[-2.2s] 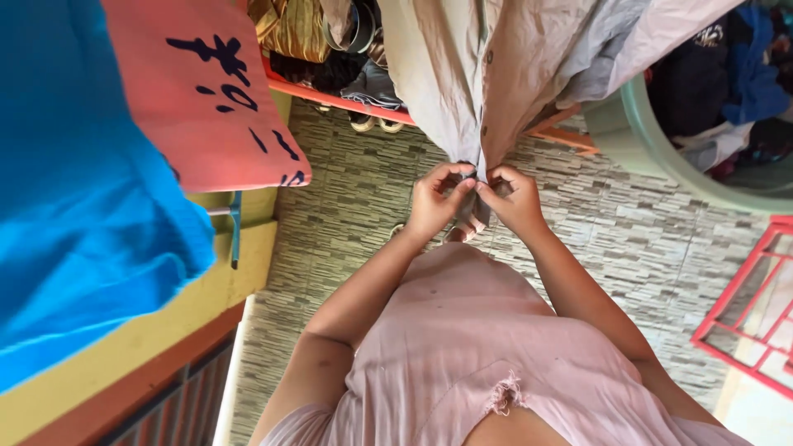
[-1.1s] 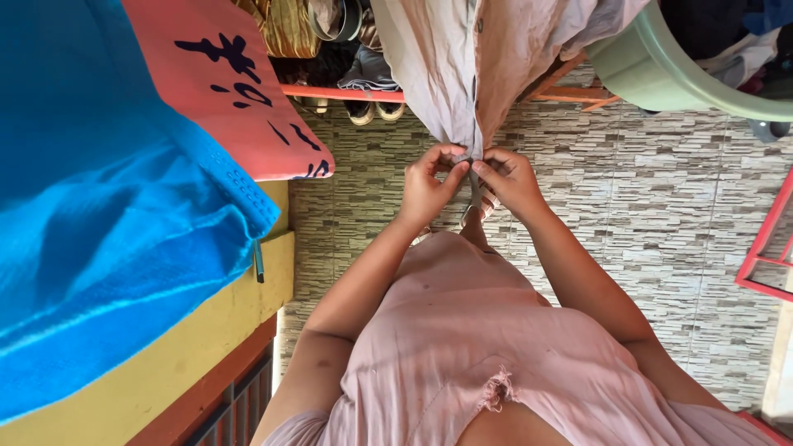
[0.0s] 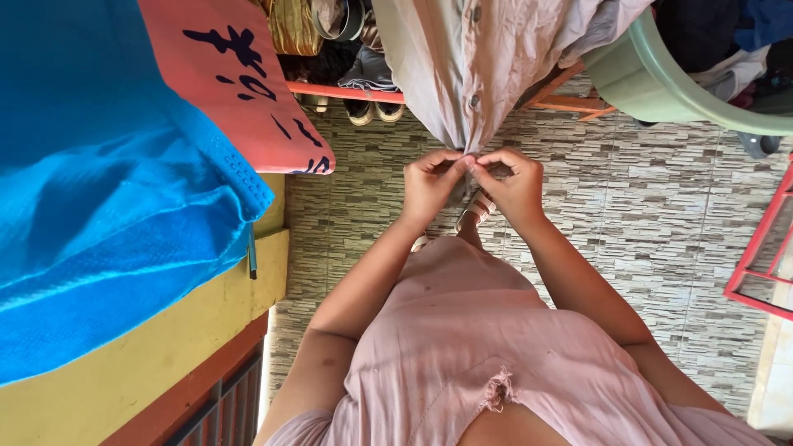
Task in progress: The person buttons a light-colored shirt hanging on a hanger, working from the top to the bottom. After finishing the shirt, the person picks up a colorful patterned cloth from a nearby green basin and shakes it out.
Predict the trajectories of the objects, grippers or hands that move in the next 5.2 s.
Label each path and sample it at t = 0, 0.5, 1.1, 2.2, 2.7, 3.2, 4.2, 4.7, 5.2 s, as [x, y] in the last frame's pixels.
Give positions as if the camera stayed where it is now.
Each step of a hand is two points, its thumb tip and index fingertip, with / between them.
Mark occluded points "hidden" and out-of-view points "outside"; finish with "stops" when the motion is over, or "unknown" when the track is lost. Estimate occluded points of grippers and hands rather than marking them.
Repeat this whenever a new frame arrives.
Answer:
left hand: [471, 159]/[466, 155] [473, 155]/[470, 158] [471, 158]/[467, 157] [471, 148]/[469, 149] [465, 148]/[445, 145] [468, 159]/[442, 151] [469, 156]/[476, 169] [468, 159]/[474, 175] [472, 164]/[450, 119]
right hand: [470, 164]/[478, 161] [478, 166]/[484, 163] [481, 162]/[479, 155] [478, 156]/[477, 149] [486, 148]/[482, 147] [482, 156]/[481, 155] [488, 150]/[484, 151] [489, 155]/[479, 150] [494, 166]/[491, 151]

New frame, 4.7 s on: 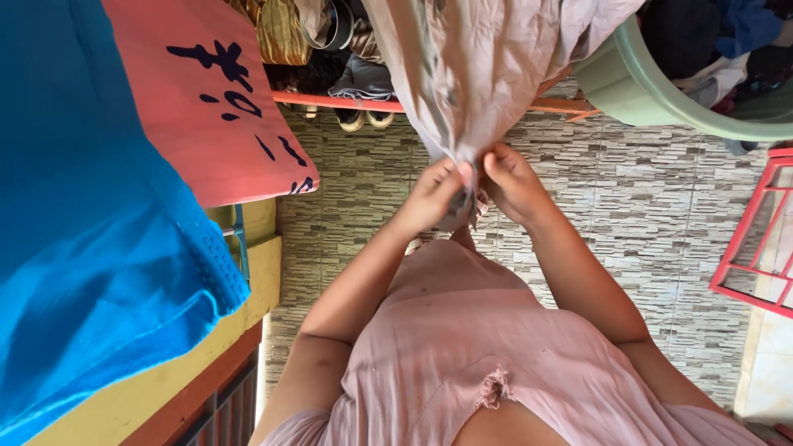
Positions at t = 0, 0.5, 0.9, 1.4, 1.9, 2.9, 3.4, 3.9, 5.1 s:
light gray button-up shirt: [471, 56] [468, 63] [468, 63] [482, 35] outside outside outside outside [524, 66]
left hand: [462, 166]/[468, 182] [466, 172]/[443, 128] [453, 175]/[445, 144] [440, 181]/[432, 141] [448, 158]/[440, 125] unknown
right hand: [483, 162]/[473, 157] [487, 174]/[484, 159] [503, 163]/[498, 165] [469, 212]/[468, 195] [606, 47]/outside outside [718, 2]/[721, 0] [655, 128]/[662, 139] [616, 197]/[629, 193]

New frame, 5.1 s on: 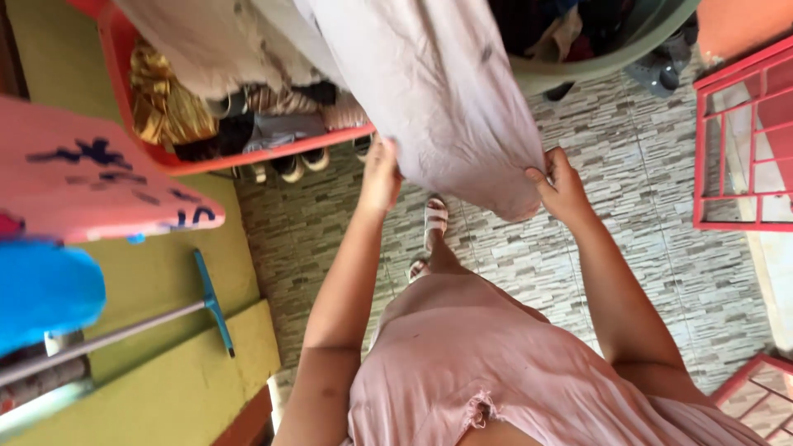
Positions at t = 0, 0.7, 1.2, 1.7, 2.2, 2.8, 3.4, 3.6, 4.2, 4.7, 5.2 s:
light gray button-up shirt: [403, 81] [428, 145] [450, 167] [406, 198] [416, 202] [428, 199] [422, 198] [417, 208] [415, 218] [412, 226] [412, 220]
left hand: [394, 142]/[403, 124] [465, 225]/[470, 239] [483, 247]/[458, 217] [449, 264]/[456, 275] [451, 255]/[439, 223] [448, 257]/[441, 249] [462, 282]/[446, 245] [467, 288]/[444, 245] [453, 291]/[409, 258] [462, 299]/[417, 246] [449, 282]/[436, 242]
right hand: [531, 168]/[542, 161] [526, 231]/[527, 226] [527, 250]/[537, 240] [500, 276]/[516, 254] [509, 241]/[490, 240] [533, 242]/[527, 242] [505, 257]/[508, 266] [490, 281]/[483, 285] [483, 285]/[476, 291] [481, 305]/[486, 313] [487, 303]/[501, 316]

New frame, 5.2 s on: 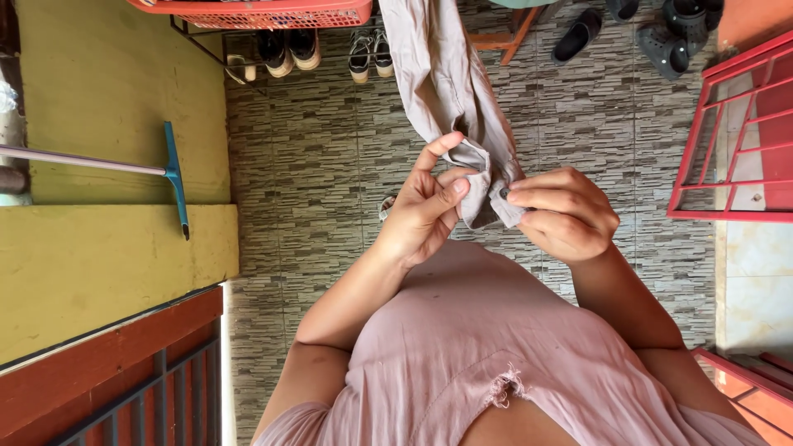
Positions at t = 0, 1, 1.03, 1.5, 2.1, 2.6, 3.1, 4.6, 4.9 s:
light gray button-up shirt: [446, 87] [436, 84] [435, 83] [434, 82] [438, 82] [439, 80] [434, 78] stops
left hand: [461, 184]/[457, 138] [472, 196]/[442, 160] [470, 194]/[442, 160] [464, 185]/[437, 145] [468, 183]/[438, 139] [472, 188]/[448, 140] [475, 199]/[456, 146] [495, 205]/[492, 177] [482, 203]/[488, 196]
right hand: [509, 201]/[521, 218] [483, 189]/[497, 190] [483, 189]/[494, 187] [490, 189]/[488, 202] [491, 194]/[486, 200] [489, 190]/[484, 199] [486, 191]/[481, 202] [484, 171]/[493, 175] [489, 171]/[494, 181]

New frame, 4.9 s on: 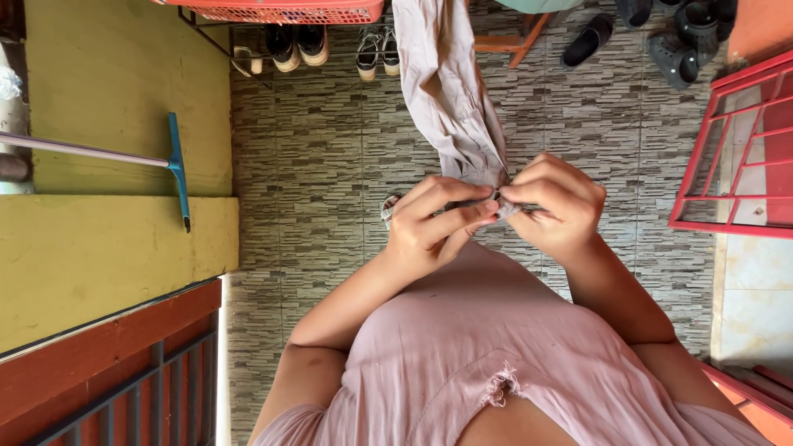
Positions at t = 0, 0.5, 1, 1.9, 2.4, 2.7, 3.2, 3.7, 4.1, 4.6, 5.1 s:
light gray button-up shirt: [449, 87] [451, 87] [459, 88] [466, 87] [458, 84] [466, 83] [455, 82] [437, 94] [431, 96] [428, 74] outside
left hand: [491, 216]/[498, 209] [487, 199]/[485, 188] [490, 203]/[489, 192] [494, 204]/[494, 183] [482, 199]/[488, 190] [482, 180]/[487, 169] [462, 172]/[470, 171] [452, 158]/[457, 167] [441, 169]/[443, 172] [461, 190]/[451, 182] [440, 194]/[441, 143]
right hand: [499, 184]/[504, 194] [501, 183]/[508, 203] [510, 179]/[496, 199] [512, 173]/[501, 188] [510, 165]/[501, 176] [508, 168]/[494, 180] [500, 178]/[488, 187] [496, 197]/[481, 194] [482, 165]/[488, 152] [474, 164]/[490, 120] [537, 120]/[574, 93]

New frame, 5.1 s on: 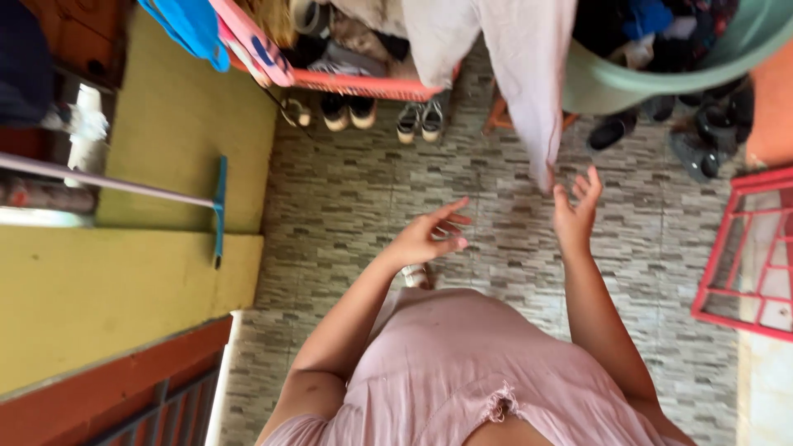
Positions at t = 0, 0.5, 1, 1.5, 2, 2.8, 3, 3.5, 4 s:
light gray button-up shirt: [508, 43] [508, 43] outside outside outside outside outside outside outside
left hand: [463, 245]/[468, 200] [429, 119]/[429, 86] [477, 6]/outside outside outside [469, 0]/[476, 16] [468, 3]/[476, 17] outside/[467, 1] outside
right hand: [556, 187]/[591, 167] [536, 110]/[555, 83] outside [515, 45]/[526, 43] [558, 41]/[547, 58] [567, 9]/[589, 2] outside [572, 15]/[591, 23] [597, 59]/[619, 42]

